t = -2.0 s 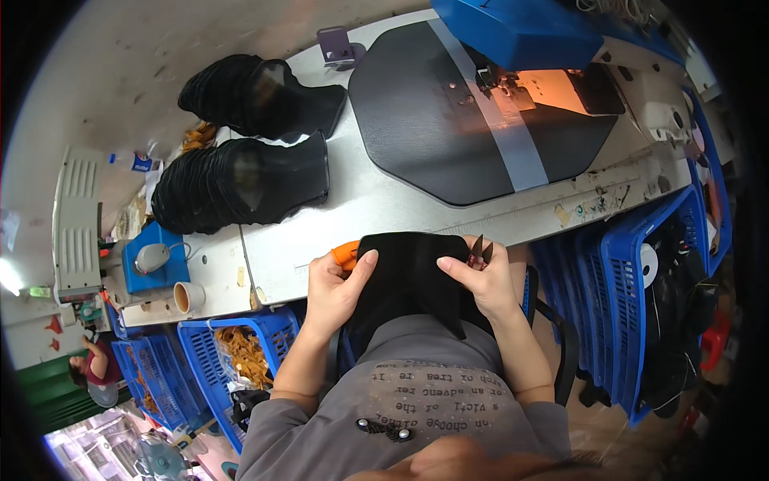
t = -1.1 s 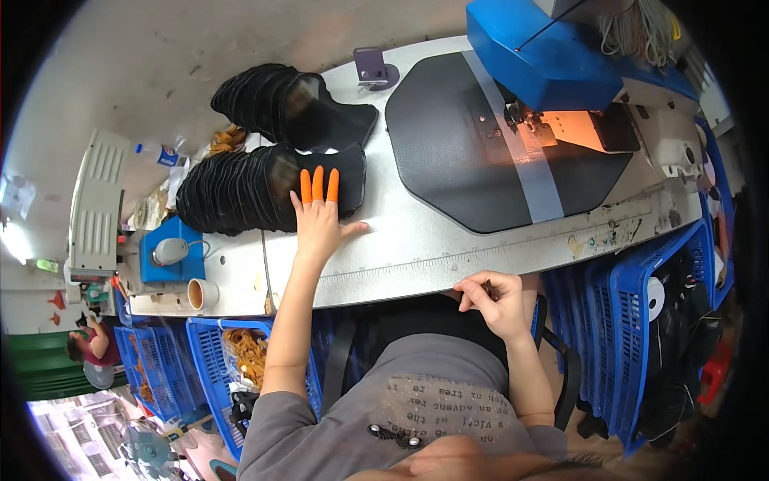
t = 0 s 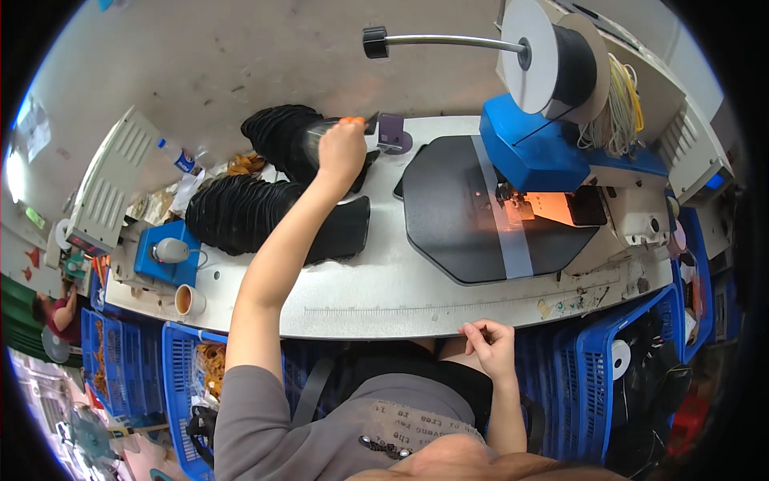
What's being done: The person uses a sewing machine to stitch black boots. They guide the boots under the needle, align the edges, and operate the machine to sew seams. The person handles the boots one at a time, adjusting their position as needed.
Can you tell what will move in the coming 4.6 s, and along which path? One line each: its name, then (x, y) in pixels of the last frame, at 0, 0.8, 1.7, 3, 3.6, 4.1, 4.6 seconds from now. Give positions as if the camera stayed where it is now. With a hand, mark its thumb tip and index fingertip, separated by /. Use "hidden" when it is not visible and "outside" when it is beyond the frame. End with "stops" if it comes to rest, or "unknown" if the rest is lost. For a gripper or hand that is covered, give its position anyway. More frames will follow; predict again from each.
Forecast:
black boot upper: (330, 138) (435, 179) (450, 150) (460, 146) (455, 187) (458, 186) (451, 177)
red-handled thread snips: (487, 334) (517, 230) (515, 227) (533, 246) (530, 244) (531, 248) hidden
left hand: (363, 129)/(357, 132) (483, 235)/(490, 215) (471, 219)/(487, 204) (464, 208)/(476, 193) (473, 226)/(482, 202) (460, 231)/(483, 212) (448, 223)/(473, 207)
right hand: (464, 325)/(460, 332) (514, 235)/(521, 216) (505, 220)/(511, 205) (529, 228)/(534, 227) (530, 232)/(532, 227) (527, 240)/(527, 224) (523, 252)/(510, 228)

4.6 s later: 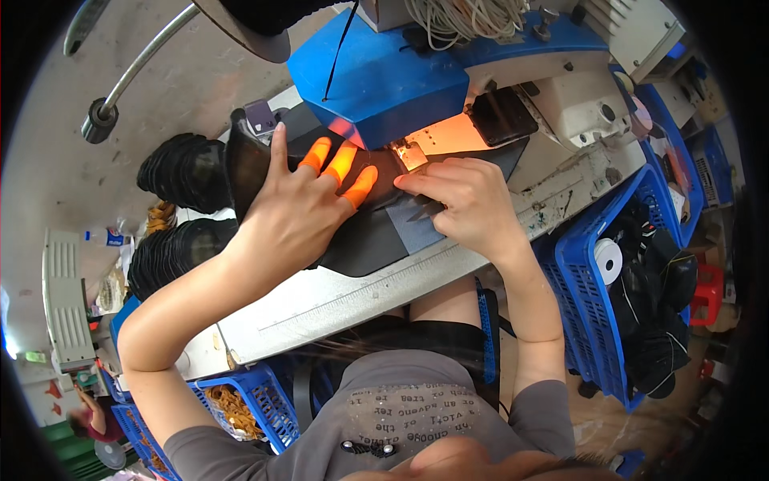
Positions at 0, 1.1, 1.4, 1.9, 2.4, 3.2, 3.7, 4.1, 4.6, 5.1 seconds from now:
black boot upper: (282, 174) (274, 154) (277, 153) (283, 200) (294, 202) (284, 221) (253, 264) (227, 254) (221, 259) (221, 259)
black boot upper: (207, 171) (207, 171) (207, 171) (207, 171) (207, 171) (207, 171) (207, 171) (207, 171) (216, 175) (181, 157)
red-handled thread snips: hidden (446, 209) (449, 209) (447, 205) (445, 204) (392, 161) (416, 168) (425, 173) (423, 162) (419, 175)
left hand: (330, 206)/(356, 173) (337, 183)/(365, 160) (334, 180)/(366, 154) (356, 189)/(368, 152) (360, 177)/(355, 157) (358, 206)/(338, 188) (326, 273)/(323, 220) (280, 269)/(260, 235) (277, 169)/(267, 162) (227, 172)/(229, 151)
right hand: (435, 203)/(407, 182) (442, 192)/(425, 175) (442, 186)/(432, 173) (444, 188)/(432, 173) (452, 198)/(433, 175) (405, 177)/(412, 164) (411, 173)/(417, 154) (413, 172)/(419, 153) (412, 168)/(417, 153) (410, 181)/(411, 159)

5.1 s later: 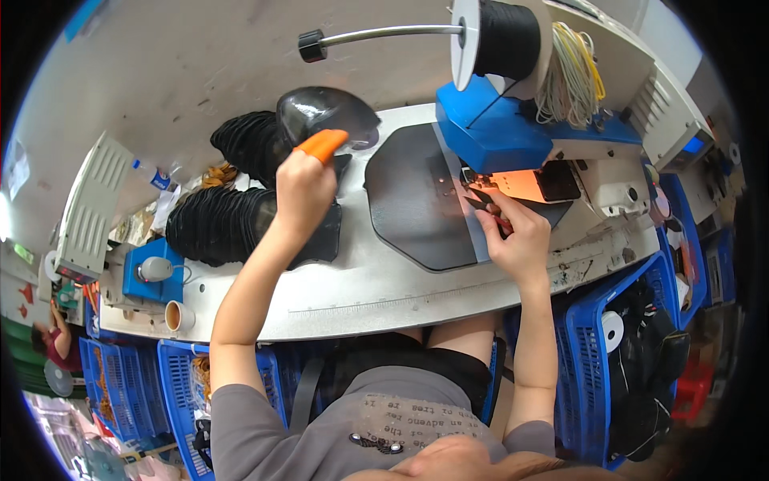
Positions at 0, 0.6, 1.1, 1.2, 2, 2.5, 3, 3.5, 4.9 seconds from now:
black boot upper: (327, 120) (445, 210) (458, 208) (457, 204) (444, 202) (428, 183) (435, 159) (443, 134) (481, 184)
red-handled thread snips: (490, 208) (471, 295) hidden hidden hidden (485, 210) (479, 207) (483, 210) (512, 225)
left hand: (332, 156)/(343, 138) (433, 271)/(453, 239) (436, 263)/(447, 238) (436, 258)/(449, 236) (454, 242)/(464, 215) (449, 220)/(456, 201) (446, 211)/(454, 193) (436, 201)/(448, 185) (436, 221)/(450, 206)
right hand: (482, 211)/(487, 194) (464, 279)/(458, 256) (532, 293)/(536, 290) (550, 305)/(552, 305) (556, 332)/(559, 336) (485, 213)/(487, 194) (477, 211)/(481, 189) (485, 214)/(482, 191) (513, 222)/(512, 204)

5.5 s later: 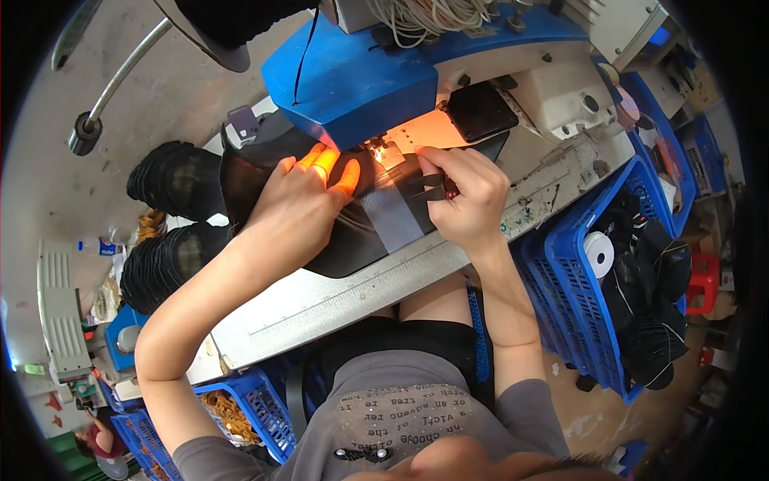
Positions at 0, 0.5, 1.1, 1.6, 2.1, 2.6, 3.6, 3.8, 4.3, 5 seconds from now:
black boot upper: (276, 174) (269, 174) (281, 202) (284, 199) (281, 217) (272, 230) (205, 262) stops
black boot upper: (196, 180) (196, 180) (196, 180) (196, 180) (196, 180) (196, 180) (196, 186) (180, 176) (245, 213) (247, 179)
red-handled thread snips: (437, 188) (439, 186) (436, 184) (431, 183) (381, 168) (403, 171) (404, 176) (404, 178) (425, 183) (397, 177)
left hand: (328, 204)/(334, 188) (331, 184)/(335, 155) (339, 182)/(329, 158) (344, 175)/(330, 162) (341, 190)/(326, 194) (367, 229)/(341, 193) (247, 169)/(235, 162) (205, 151)/(204, 157) (362, 239)/(366, 217) (347, 194)/(352, 166)
right hand: (435, 177)/(427, 159) (435, 175)/(427, 159) (424, 159)/(423, 153) (426, 177)/(425, 161) (406, 186)/(403, 160) (395, 177)/(398, 159) unknown

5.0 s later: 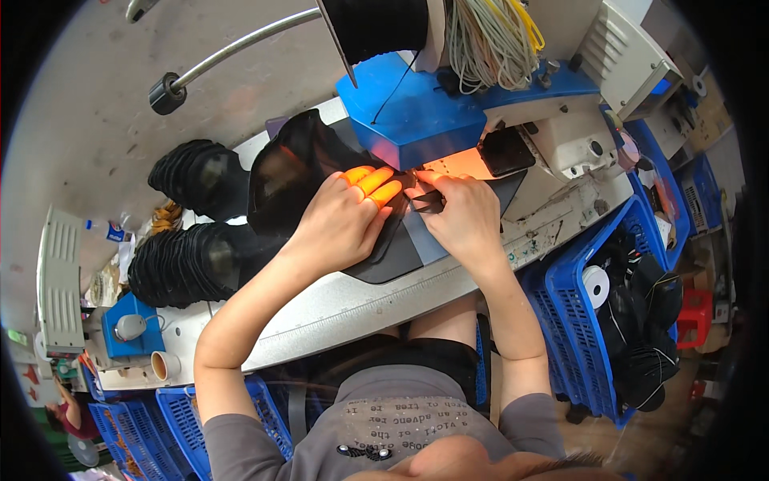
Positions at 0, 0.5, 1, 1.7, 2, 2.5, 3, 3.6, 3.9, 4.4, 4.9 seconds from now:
black boot upper: (310, 180) (312, 155) (317, 154) (334, 206) (340, 202) (319, 181) (320, 201) (335, 220) (325, 228) (320, 237) (330, 261)
red-handled thread snips: (429, 202) (436, 205) (456, 218) (452, 216) (451, 216) (451, 218) (450, 215) (450, 215) (439, 206) (413, 184) (406, 216)
left hand: (385, 211)/(391, 186) (376, 204)/(389, 179) (375, 205)/(382, 177) (386, 221)/(390, 193) (379, 224)/(391, 203) (369, 201)/(376, 182) (378, 191)/(369, 168) (390, 187)/(371, 180) (380, 195)/(362, 178) (387, 206)/(365, 189) (399, 275)/(385, 230)
right hand: (414, 195)/(426, 180) (427, 199)/(429, 184) (444, 198)/(446, 191) (443, 199)/(445, 192) (444, 202)/(444, 195) (442, 200)/(445, 196) (440, 199)/(443, 195) (441, 205)/(442, 195) (443, 218)/(442, 189) (422, 196)/(431, 186) (463, 242)/(456, 225)

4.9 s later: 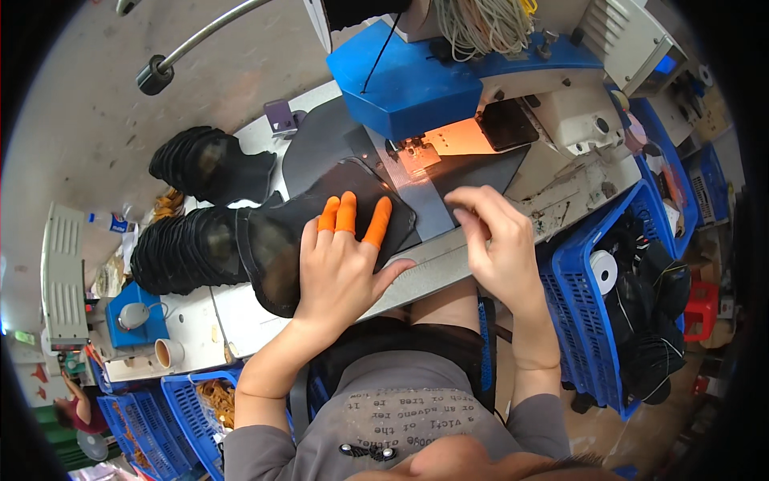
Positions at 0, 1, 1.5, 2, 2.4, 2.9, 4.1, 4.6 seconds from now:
black boot upper: (318, 234) (312, 227) (305, 235) (316, 232) (319, 231) (239, 234) (223, 245) (223, 245)
black boot upper: (228, 168) (228, 168) (228, 168) (228, 168) (228, 168) (228, 168) (224, 163) (264, 129)
red-handled thread snips: (404, 192) (386, 274) (414, 245) (401, 210) (405, 208) (406, 223) (438, 202) (437, 209)
left hand: (398, 254)/(382, 207) (366, 262)/(372, 240) (346, 258)/(362, 233) (299, 244)/(309, 231) (305, 248)/(315, 237) (209, 260)/(209, 239) (264, 158)/(263, 154) (304, 155)/(298, 148)
right hand: (463, 217)/(455, 200) (390, 260)/(365, 244) (373, 252)/(381, 214) (355, 221)/(362, 217) (359, 217)/(370, 219) (370, 219)/(358, 197) (400, 208)/(390, 207) (401, 213)/(391, 213)

